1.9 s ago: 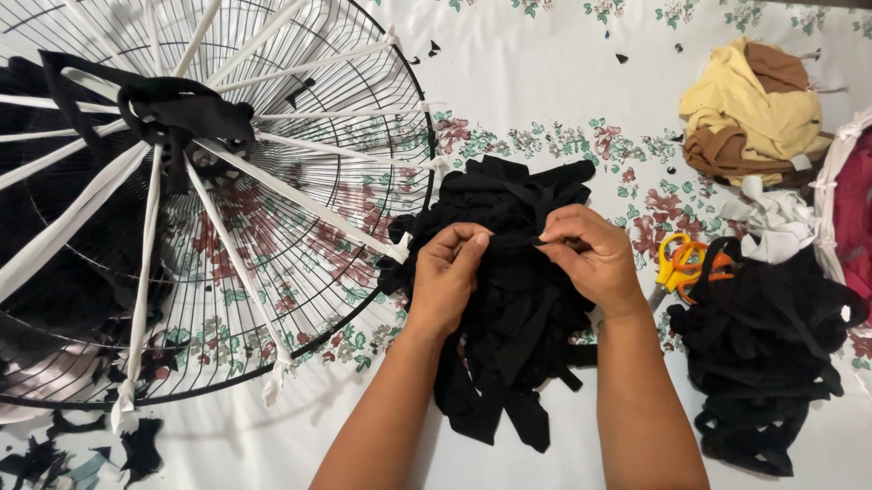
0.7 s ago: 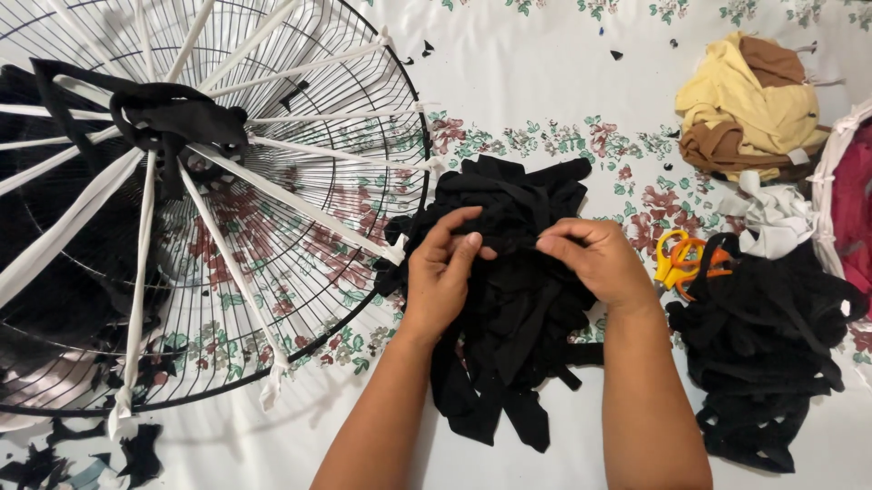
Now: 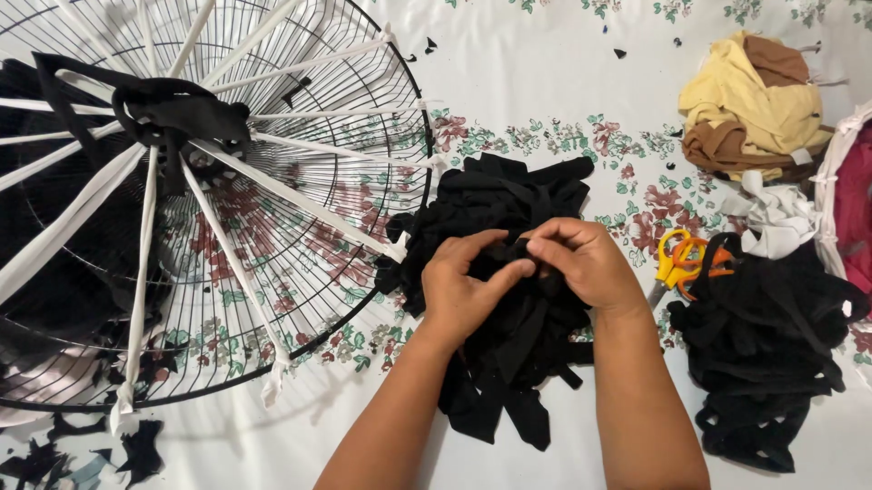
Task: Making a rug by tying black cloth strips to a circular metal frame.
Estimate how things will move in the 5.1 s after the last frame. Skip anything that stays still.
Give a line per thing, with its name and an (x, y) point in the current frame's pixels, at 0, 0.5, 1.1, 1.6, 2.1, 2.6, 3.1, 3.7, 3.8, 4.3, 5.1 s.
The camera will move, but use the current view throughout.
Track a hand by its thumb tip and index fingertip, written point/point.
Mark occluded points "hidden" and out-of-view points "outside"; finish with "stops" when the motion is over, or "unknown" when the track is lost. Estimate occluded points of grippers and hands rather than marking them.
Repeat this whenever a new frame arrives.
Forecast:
long black cloth strip: (515, 249) (507, 248) (510, 252) (472, 261) (468, 259) (540, 244) (513, 249) (512, 252) (512, 251) (491, 267) (516, 231)
left hand: (525, 267)/(502, 231) (490, 244)/(481, 225) (495, 250)/(486, 231) (455, 230)/(441, 216) (456, 239)/(443, 217) (527, 267)/(489, 276) (469, 308)/(441, 323) (443, 305)/(414, 317) (445, 303)/(419, 316) (515, 276)/(490, 215) (471, 231)/(476, 281)
right hand: (536, 244)/(529, 243) (527, 250)/(516, 236) (528, 248)/(525, 260) (532, 250)/(536, 270) (478, 309)/(474, 279) (587, 181)/(577, 186) (580, 185)/(572, 173) (604, 183)/(595, 174) (595, 182)/(587, 172) (484, 224)/(464, 200) (567, 178)/(558, 168)

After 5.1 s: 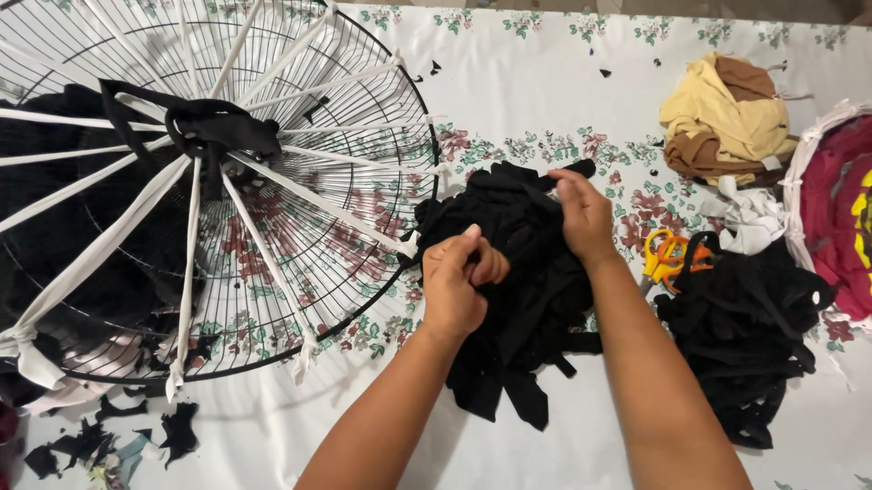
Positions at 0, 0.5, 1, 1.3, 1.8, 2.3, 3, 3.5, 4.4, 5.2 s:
long black cloth strip: (515, 231) (523, 244) (502, 246) (512, 240) (507, 244) (508, 239) (496, 251) (498, 241) (488, 257) (481, 260)
left hand: (474, 229)/(479, 275) (478, 259)/(467, 301) (498, 255)/(502, 242) (474, 268)/(488, 268) (464, 254)/(464, 283) (466, 251)/(454, 291) (498, 267)/(495, 268) (483, 257)/(488, 264) (473, 254)/(470, 287) (458, 246)/(461, 274)
right hand: (561, 183)/(554, 174) (594, 185)/(586, 174) (503, 224)/(495, 195) (540, 195)/(538, 184) (580, 176)/(575, 169) (596, 172)/(595, 163) (504, 223)/(514, 224) (521, 204)/(534, 217) (523, 221)/(522, 212) (521, 281)/(518, 249)

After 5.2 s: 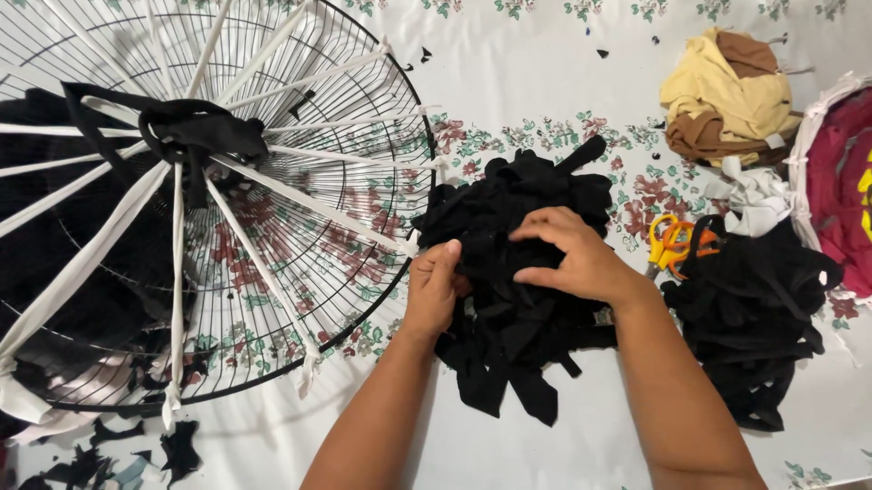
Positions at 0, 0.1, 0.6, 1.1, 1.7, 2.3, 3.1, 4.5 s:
long black cloth strip: (480, 261) (480, 263) (479, 264) (545, 262) (638, 231) (677, 198) (706, 206) (706, 206)
black cloth strip: hidden hidden hidden hidden hidden hidden (551, 266) (461, 283)
left hand: (452, 244)/(457, 273) (451, 243)/(456, 273) (483, 269)/(487, 295) (549, 284)/(543, 268) (582, 324)/(604, 302) (504, 277)/(515, 253) (532, 293)/(529, 286) (408, 239)/(468, 215)
right hand: (520, 278)/(515, 245) (528, 272)/(526, 254) (467, 350)/(473, 247) (535, 270)/(512, 262) (655, 207)/(646, 205) (661, 242)/(672, 194) (579, 250)/(578, 253) (474, 326)/(460, 312)

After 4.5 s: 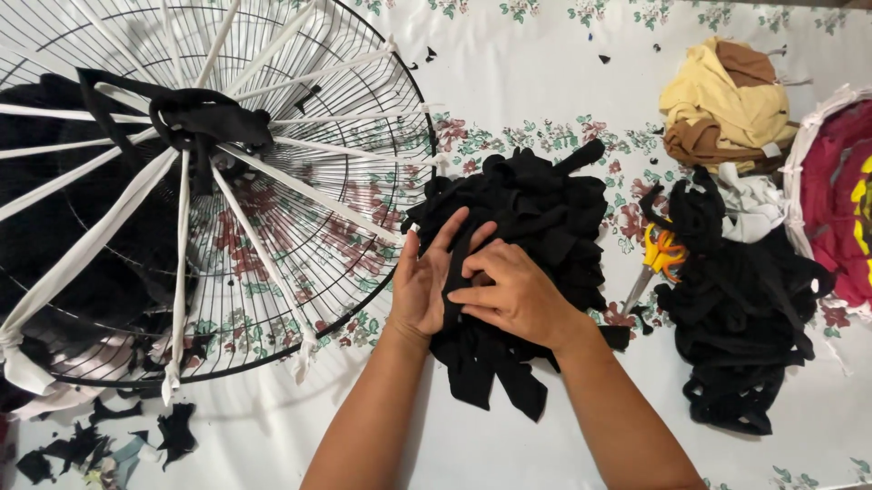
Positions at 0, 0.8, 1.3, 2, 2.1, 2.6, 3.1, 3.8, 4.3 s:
black cloth strip: (456, 272) (456, 275) (489, 251) (485, 252) (482, 249) (485, 244) (488, 246) (488, 252) (479, 256)
left hand: (407, 229)/(466, 208) (414, 226)/(478, 213) (458, 246)/(471, 213) (473, 250)/(480, 243) (469, 244)/(473, 244) (479, 250)/(483, 246) (479, 250)/(481, 249) (485, 255)/(487, 254) (470, 246)/(474, 245)
right hand: (468, 315)/(455, 300) (464, 321)/(459, 308) (507, 247)/(510, 243) (495, 260)/(495, 243) (489, 263)/(489, 244) (502, 246)/(497, 239) (494, 256)/(492, 241) stops

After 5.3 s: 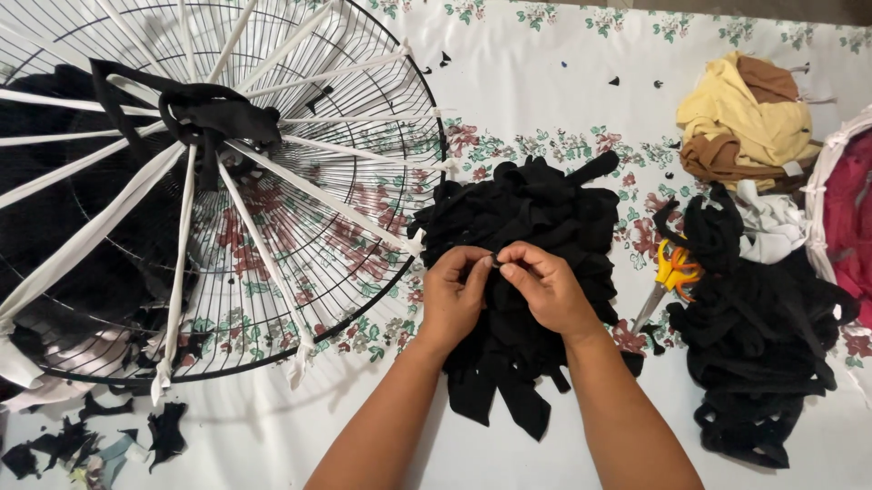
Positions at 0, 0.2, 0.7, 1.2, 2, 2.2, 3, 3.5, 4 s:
black cloth strip: (495, 264) (492, 263) (567, 257) (610, 224) (608, 223) (606, 223) (608, 230) (515, 247) (517, 247)
black cloth strip: hidden hidden hidden (478, 335) (483, 337) (473, 315) (482, 278) (477, 306) (480, 309)
pile of black cloth strips: (518, 276) (518, 276) (526, 273) (572, 251) (579, 243) stops
left hand: (488, 259)/(490, 261) (486, 257)/(487, 255) (467, 266)/(472, 254) (481, 273)/(479, 264) (503, 301)/(503, 291) (476, 258)/(476, 253) (505, 353)/(509, 339) (482, 261)/(476, 253) (488, 275)/(475, 272)
right hand: (505, 269)/(500, 264) (504, 271)/(498, 266) (579, 221)/(580, 224) (624, 212)/(628, 210) (620, 212)/(623, 209) (620, 213)/(624, 211) (598, 219)/(607, 216) (527, 252)/(526, 244) (531, 246)/(537, 241)

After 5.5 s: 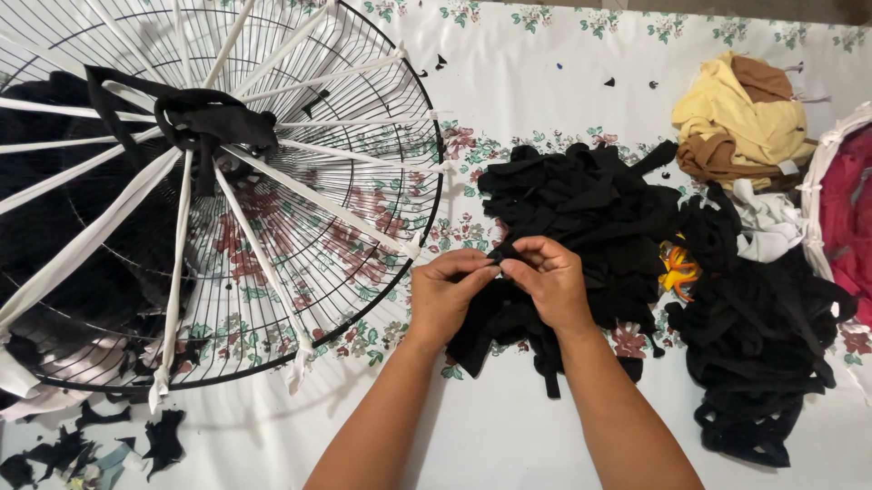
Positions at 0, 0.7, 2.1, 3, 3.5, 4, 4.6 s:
black cloth strip: (507, 252) (507, 258) (501, 255) (497, 252) (500, 252) (499, 254) (495, 271)
right hand: (509, 264)/(513, 250) (507, 270)/(512, 258) (503, 269)/(509, 257) (499, 272)/(498, 269) (501, 269)/(501, 269) (500, 270)/(504, 270) (500, 281)/(491, 269)

